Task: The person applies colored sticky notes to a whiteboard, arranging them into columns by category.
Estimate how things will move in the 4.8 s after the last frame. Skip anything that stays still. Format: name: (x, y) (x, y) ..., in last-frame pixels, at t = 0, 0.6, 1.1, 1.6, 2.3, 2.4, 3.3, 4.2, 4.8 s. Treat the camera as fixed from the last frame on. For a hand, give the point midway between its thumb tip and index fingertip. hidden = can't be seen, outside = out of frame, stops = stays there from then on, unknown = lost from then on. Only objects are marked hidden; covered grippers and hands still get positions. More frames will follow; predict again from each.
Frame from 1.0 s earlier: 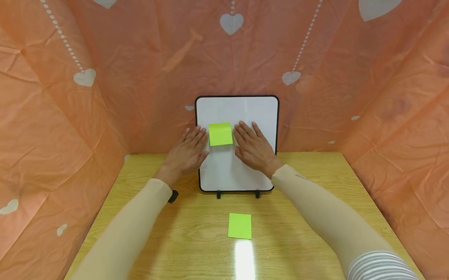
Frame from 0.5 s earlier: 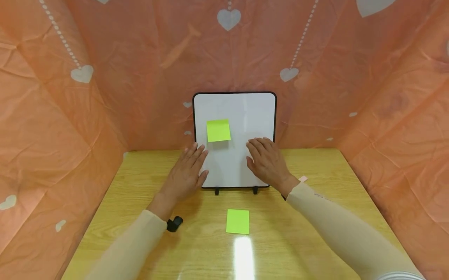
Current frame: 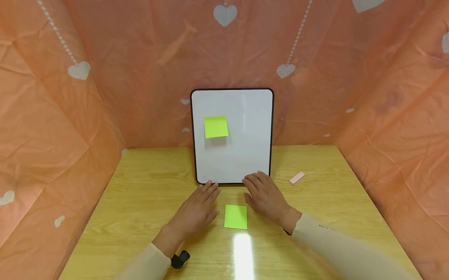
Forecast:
left hand: (216, 200) (227, 220) stops
right hand: (242, 187) (237, 223) (237, 224) (239, 224) (241, 221) (239, 220) (237, 217) stops

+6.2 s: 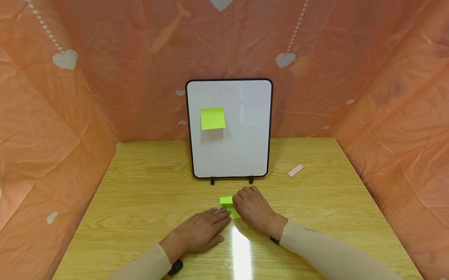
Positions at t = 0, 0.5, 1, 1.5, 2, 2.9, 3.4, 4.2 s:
green sticky note: (228, 200) (228, 200) (230, 199) (230, 198) (231, 195) (231, 196) (231, 194) (221, 160)
right hand: (233, 205) (235, 202) (236, 196) (235, 193) (235, 190) (234, 192) (234, 187) (228, 166)

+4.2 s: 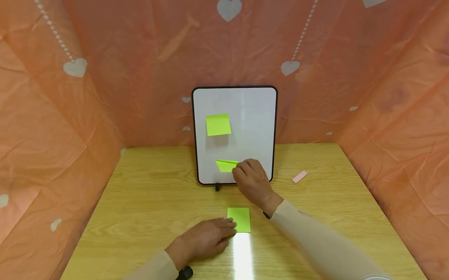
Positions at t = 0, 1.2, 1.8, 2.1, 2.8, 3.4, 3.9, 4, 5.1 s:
green sticky note: (227, 166) (219, 154) (219, 154) (219, 155) stops
right hand: (234, 172) (223, 159) (223, 160) (222, 160) (219, 160) stops

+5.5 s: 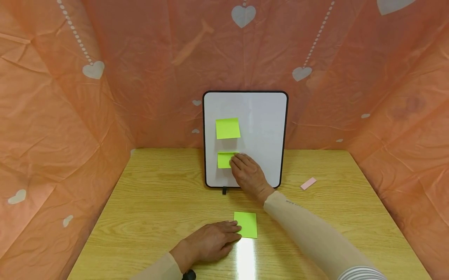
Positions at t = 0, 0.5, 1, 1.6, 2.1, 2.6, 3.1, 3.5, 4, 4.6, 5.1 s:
left hand: (236, 242) (236, 242) (231, 234) (214, 176) (222, 170) (220, 172) (221, 170) (221, 172) (221, 168) stops

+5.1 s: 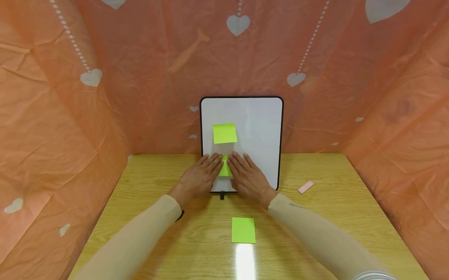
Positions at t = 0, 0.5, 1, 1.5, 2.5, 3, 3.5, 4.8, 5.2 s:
left hand: (216, 171) (218, 170) (210, 171) (213, 173) (216, 172) (214, 173) (218, 172) (236, 201) (248, 219)
right hand: (227, 170) (227, 169) (233, 168) (233, 170) (232, 169) (235, 170) (230, 170) (265, 184) (283, 188)

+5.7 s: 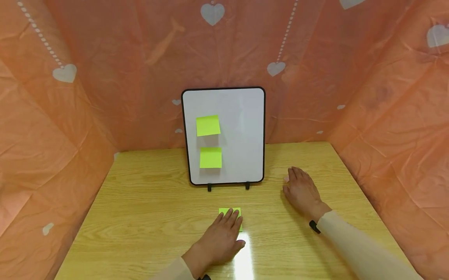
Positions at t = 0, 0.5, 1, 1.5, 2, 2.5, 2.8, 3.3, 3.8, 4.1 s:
green sticky note pad: (230, 217) (206, 218) (185, 215) (179, 215) stops
narrow pink sticky note pad: (287, 178) (291, 176) (290, 180) (277, 189) (255, 201) (247, 207) (245, 209) (245, 209) (246, 210) (244, 212)
left hand: (241, 230) (213, 229) (193, 223) (186, 221) (184, 222) (186, 222) (186, 223) (205, 218) (239, 210) (237, 211)
right hand: (285, 178) (287, 183) (286, 187) (276, 198) (256, 210) (248, 215) (247, 217) (249, 213) (249, 217) (246, 220)

